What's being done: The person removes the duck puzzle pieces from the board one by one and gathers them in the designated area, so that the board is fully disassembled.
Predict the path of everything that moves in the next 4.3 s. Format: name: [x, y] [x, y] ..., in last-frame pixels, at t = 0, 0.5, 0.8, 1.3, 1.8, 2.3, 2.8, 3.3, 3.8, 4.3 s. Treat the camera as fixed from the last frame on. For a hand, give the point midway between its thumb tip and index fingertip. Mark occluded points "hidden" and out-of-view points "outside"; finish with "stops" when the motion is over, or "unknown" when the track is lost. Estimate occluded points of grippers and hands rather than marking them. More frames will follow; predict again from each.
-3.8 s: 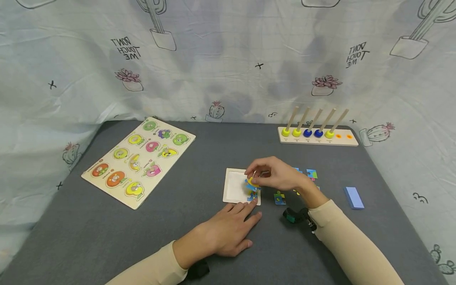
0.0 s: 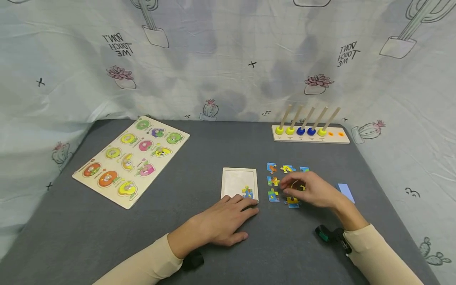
blue and yellow jigsaw corner piece: [247, 192] [247, 192] [247, 192] [246, 193] [247, 194] [247, 194] [251, 190] [264, 188] [283, 191] [302, 199]
left hand: [252, 225] [244, 217] [238, 214] [233, 211] [229, 206] stops
right hand: [281, 191] [261, 189] [252, 189] [245, 189] [244, 192] [243, 195] [248, 191] [260, 188] [280, 191] [298, 199]

